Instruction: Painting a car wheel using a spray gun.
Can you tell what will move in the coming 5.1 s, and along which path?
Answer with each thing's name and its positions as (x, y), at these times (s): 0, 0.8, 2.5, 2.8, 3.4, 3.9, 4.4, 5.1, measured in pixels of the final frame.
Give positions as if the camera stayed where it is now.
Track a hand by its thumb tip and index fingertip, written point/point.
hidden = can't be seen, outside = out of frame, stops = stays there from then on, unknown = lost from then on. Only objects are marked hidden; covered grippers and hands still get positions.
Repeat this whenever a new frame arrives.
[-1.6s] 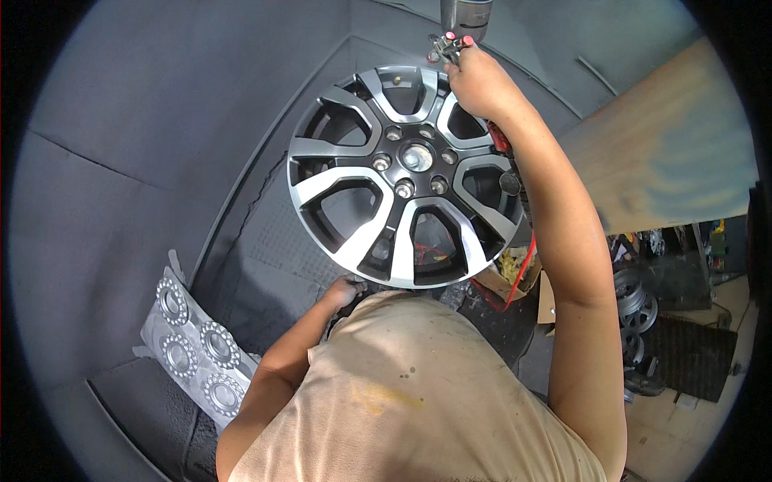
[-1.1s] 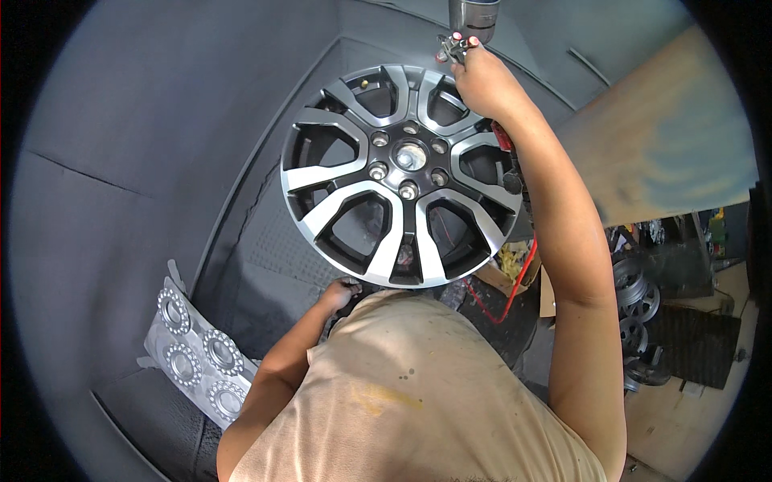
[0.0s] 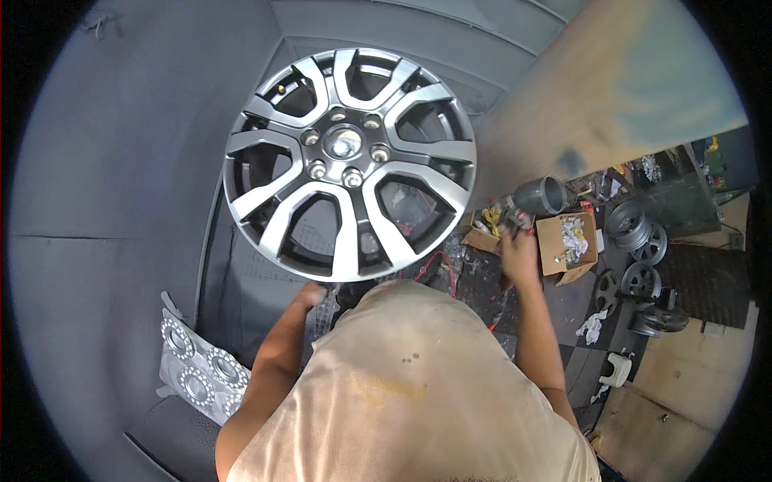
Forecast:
metal spray gun with paint cup: (521, 213) (503, 252) (441, 135) (458, 105) (481, 112) (502, 177) (544, 192) (532, 130)
left hand: (332, 286)/(331, 283) (425, 328)/(422, 315) (295, 235)/(305, 232) (334, 266)/(350, 261) (339, 266)/(349, 259) (322, 250)/(334, 247) (350, 261)/(365, 263) (350, 264)/(366, 263)
right hand: (508, 227)/(511, 223) (501, 272)/(500, 262) (448, 170)/(463, 171) (463, 144)/(484, 152) (487, 147)/(501, 156) (503, 210)/(495, 203) (533, 222)/(536, 226) (525, 156)/(533, 170)

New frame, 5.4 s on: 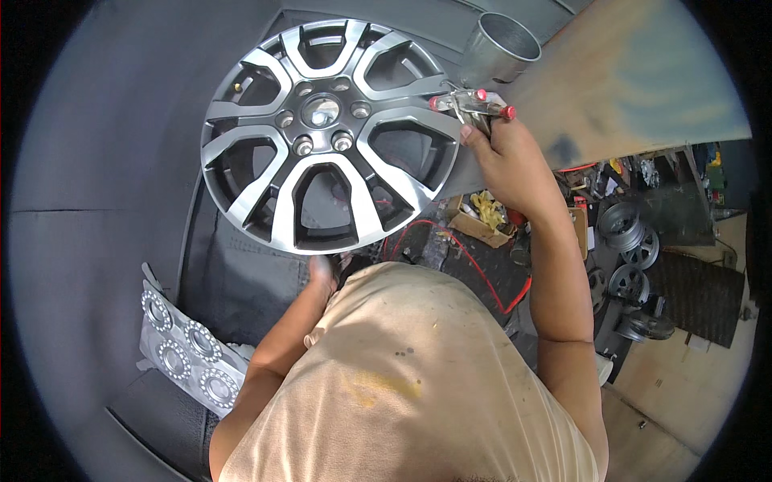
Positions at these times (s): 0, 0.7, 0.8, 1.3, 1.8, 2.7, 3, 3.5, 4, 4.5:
metal spray gun with paint cup: (473, 98) (490, 63) (501, 67) (515, 76) (463, 100) (530, 95) (523, 88) (464, 106) (472, 79) (518, 79)
left hand: (323, 240)/(339, 239) (304, 238)/(313, 236) (300, 237)/(306, 234) (274, 221)/(280, 215) (322, 247)/(336, 245) (293, 232)/(297, 229) (272, 225)/(279, 218) (318, 245)/(332, 244) (312, 239)/(319, 238) (278, 226)/(284, 218)
right hand: (469, 131)/(487, 149) (483, 88)/(497, 99) (495, 92)/(509, 102) (508, 100)/(519, 112) (463, 131)/(478, 148) (521, 119)/(529, 133) (510, 112)/(521, 127) (460, 139)/(475, 154) (468, 107)/(480, 119) (505, 108)/(516, 119)

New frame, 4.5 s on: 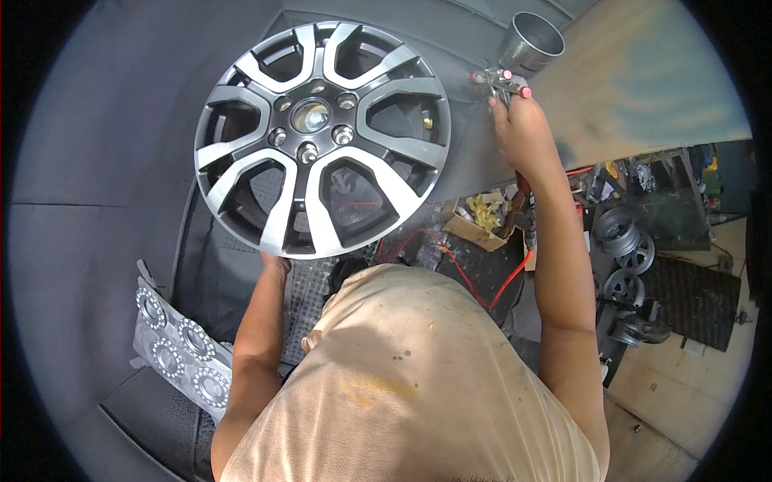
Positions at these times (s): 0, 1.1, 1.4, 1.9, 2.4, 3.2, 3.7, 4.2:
silver and black alloy wheel: (311, 118) (315, 111) (314, 110) (311, 110) (312, 111) (317, 108) (325, 111) (325, 111)
metal spray gun with paint cup: (507, 76) (489, 80) (505, 79) (441, 98) (468, 84) (472, 106) (469, 91) (488, 50)
left hand: (274, 223)/(281, 216) (297, 228)/(306, 225) (271, 221)/(280, 212) (299, 235)/(314, 233) (300, 236)/(312, 234) (280, 232)/(289, 229) (349, 279)/(353, 286) (354, 294)/(357, 290)
right hand: (495, 103)/(505, 114) (478, 103)/(490, 117) (493, 102)/(503, 114) (443, 127)/(454, 142) (461, 112)/(472, 124) (465, 136)/(474, 154) (462, 119)/(471, 134) (480, 73)/(484, 74)

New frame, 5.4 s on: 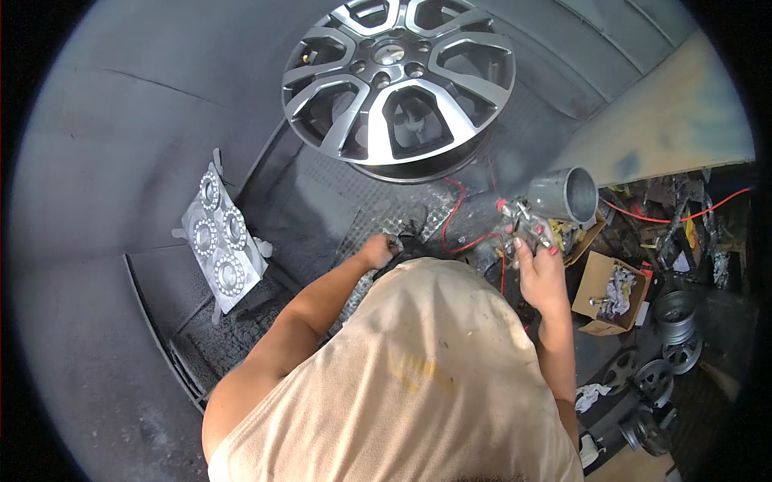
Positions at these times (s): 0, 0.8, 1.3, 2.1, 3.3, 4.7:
metal spray gun with paint cup: (531, 218) (485, 110) (477, 150) (436, 146) (434, 103) (418, 105)
left hand: (398, 252)/(395, 248) (374, 245)/(371, 242) (378, 224)/(377, 226) (370, 176)/(373, 177) (367, 178)/(371, 176) (363, 177)/(366, 174)
right hand: (522, 240)/(516, 231) (488, 141)/(498, 144) (474, 187)/(479, 173) (428, 183)/(436, 164) (426, 134)/(435, 127) (413, 138)/(419, 127)

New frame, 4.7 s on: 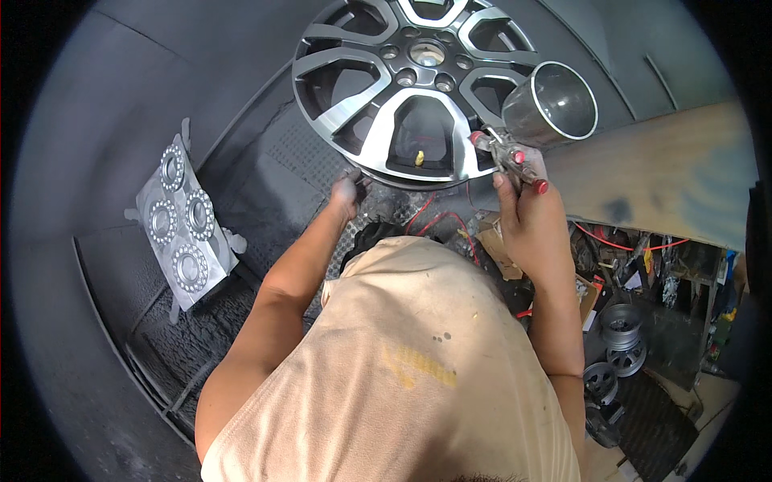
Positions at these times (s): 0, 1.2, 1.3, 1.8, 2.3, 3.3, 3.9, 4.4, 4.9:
metal spray gun with paint cup: (513, 147) (479, 194) (480, 184) (481, 187) (514, 147) (489, 193) (481, 175) (508, 141) (503, 154)
left hand: (358, 172)/(360, 168) (377, 189)/(382, 190) (367, 181)/(372, 180) (379, 184)/(383, 184) (402, 203)/(406, 205) (398, 193)/(401, 197) (379, 189)/(382, 191) (393, 190)/(396, 191) (395, 193)/(397, 194)
right hand: (501, 180)/(505, 168) (472, 221)/(478, 199) (475, 214)/(482, 191) (482, 217)/(485, 198) (503, 182)/(507, 164) (487, 216)/(492, 195) (478, 204)/(485, 180) (498, 175)/(502, 154) (491, 184)/(497, 164)

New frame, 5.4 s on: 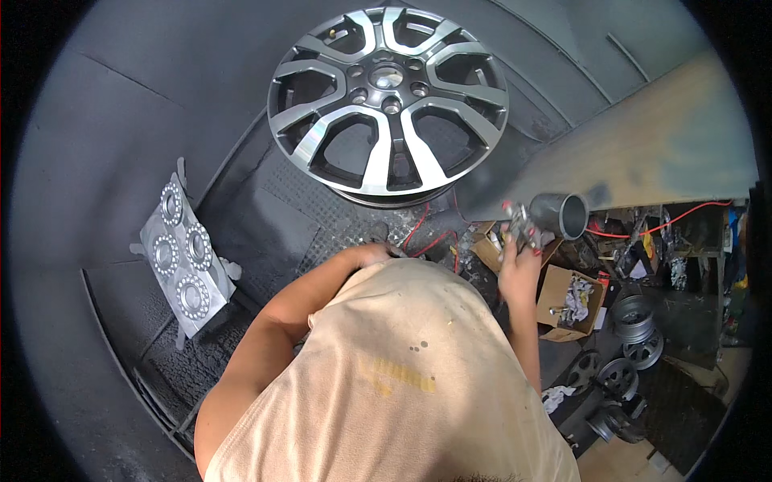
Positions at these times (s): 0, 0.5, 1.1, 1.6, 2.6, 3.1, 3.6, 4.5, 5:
metal spray gun with paint cup: (527, 224) (498, 280) (485, 268) (531, 254) (553, 168) (546, 169) (572, 161) (529, 186) (537, 175)
left hand: (400, 267)/(405, 260) (424, 302)/(426, 287) (408, 247)/(414, 248) (368, 207)/(384, 208) (308, 171)/(314, 172) (312, 169)/(319, 168) (337, 195)/(347, 196) (298, 166)/(309, 164) (329, 184)/(339, 188)
right hand: (512, 238)/(507, 232) (487, 297)/(485, 298) (478, 284)/(479, 285) (519, 278)/(511, 270) (546, 193)/(549, 191) (540, 193)/(546, 194) (558, 187)/(564, 187) (520, 211)/(524, 211) (527, 203)/(531, 201)

